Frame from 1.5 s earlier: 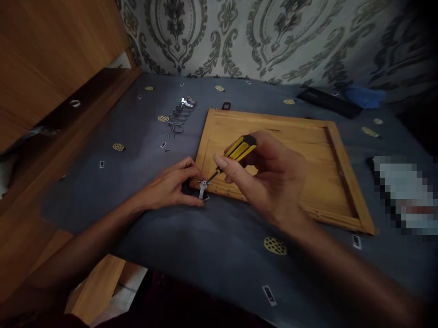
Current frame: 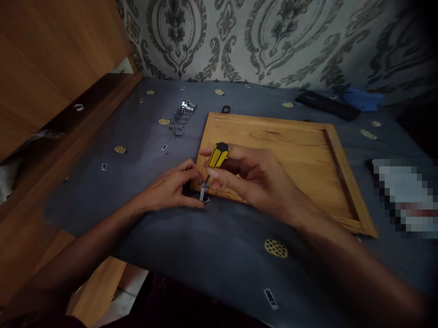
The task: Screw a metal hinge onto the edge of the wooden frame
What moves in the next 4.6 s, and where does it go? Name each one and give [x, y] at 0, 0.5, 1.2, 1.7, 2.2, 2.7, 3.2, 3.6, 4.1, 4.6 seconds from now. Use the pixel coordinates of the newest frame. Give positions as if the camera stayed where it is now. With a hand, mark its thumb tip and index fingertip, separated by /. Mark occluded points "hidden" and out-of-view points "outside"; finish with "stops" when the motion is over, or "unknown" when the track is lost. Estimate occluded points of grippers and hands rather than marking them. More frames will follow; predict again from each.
yellow and black screwdriver: [215, 163] [248, 152] [220, 166] [218, 167] [238, 162] [224, 165] [217, 168] [219, 166] [230, 160] [223, 164]
right hand: [197, 175]/[216, 175] [218, 149]/[243, 164] [200, 169]/[230, 178] [200, 174]/[219, 184] [208, 164]/[240, 179] [203, 166]/[233, 180] [198, 177]/[209, 171] [200, 169]/[223, 176] [207, 162]/[233, 172] [206, 164]/[227, 175]

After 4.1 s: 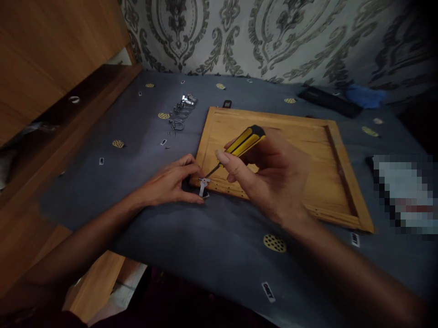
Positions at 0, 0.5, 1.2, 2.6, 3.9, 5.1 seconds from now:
yellow and black screwdriver: [232, 153] [225, 157] [225, 159] [224, 157] [219, 160] [224, 156]
right hand: [209, 154]/[235, 166] [207, 157]/[228, 170] [207, 163]/[208, 150] [201, 158]/[223, 165] [200, 162]/[224, 168] [205, 158]/[223, 162]

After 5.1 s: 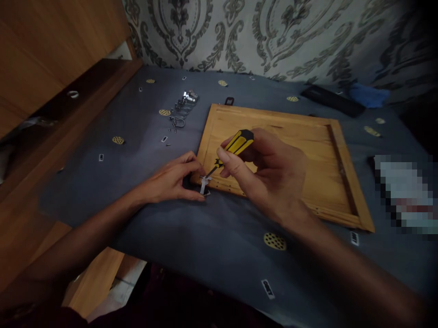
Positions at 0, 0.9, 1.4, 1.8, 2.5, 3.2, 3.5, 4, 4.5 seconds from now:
yellow and black screwdriver: [228, 153] [221, 156] [221, 157] [222, 158] [224, 158] [219, 158] [218, 158] [215, 157] [274, 139]
right hand: [208, 154]/[226, 159] [204, 164]/[219, 168] [205, 165]/[213, 164] [209, 163]/[211, 165] [207, 162]/[219, 170] [205, 158]/[214, 169] [201, 159]/[214, 169] [198, 159]/[216, 169] [276, 118]/[285, 122]

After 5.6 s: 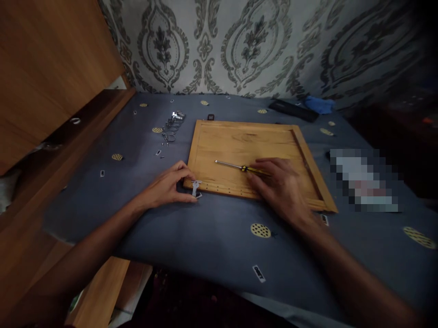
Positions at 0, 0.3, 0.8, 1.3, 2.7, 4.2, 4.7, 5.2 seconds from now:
small screw: [162, 159] [162, 159] [162, 159] [162, 159] [161, 154] [197, 181] stops
left hand: [198, 201]/[194, 183] [199, 200]/[195, 183] [200, 202]/[196, 183] [199, 202]/[197, 183] [160, 157]/[160, 158] [199, 179]/[193, 185] stops

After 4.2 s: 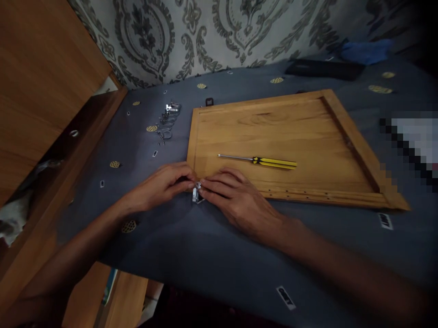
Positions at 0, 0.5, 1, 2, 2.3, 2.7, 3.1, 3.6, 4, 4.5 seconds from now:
left hand: [197, 182]/[192, 189] [198, 184]/[192, 190] [199, 183]/[192, 188] [197, 189]/[191, 176] [204, 209]/[200, 181] [203, 206]/[199, 183] [202, 208]/[196, 185] stops
right hand: [209, 193]/[197, 195] [209, 194]/[197, 193] [210, 195]/[197, 194] [210, 196]/[196, 196] [208, 197]/[196, 198] [210, 195]/[196, 195] [214, 192]/[196, 190] [201, 187]/[197, 188] [199, 187]/[196, 190] [196, 188]/[190, 189]

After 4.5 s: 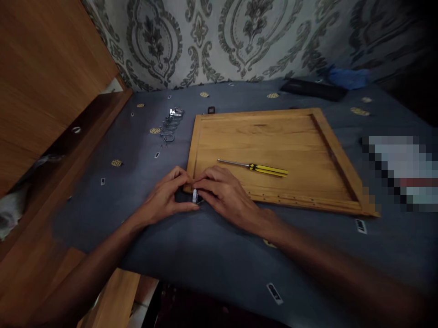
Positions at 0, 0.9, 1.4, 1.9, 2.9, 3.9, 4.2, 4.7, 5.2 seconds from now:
yellow and black screwdriver: [254, 167] [254, 167] [254, 167] [254, 167] [251, 137] [208, 160] [207, 162] [200, 163] [199, 163]

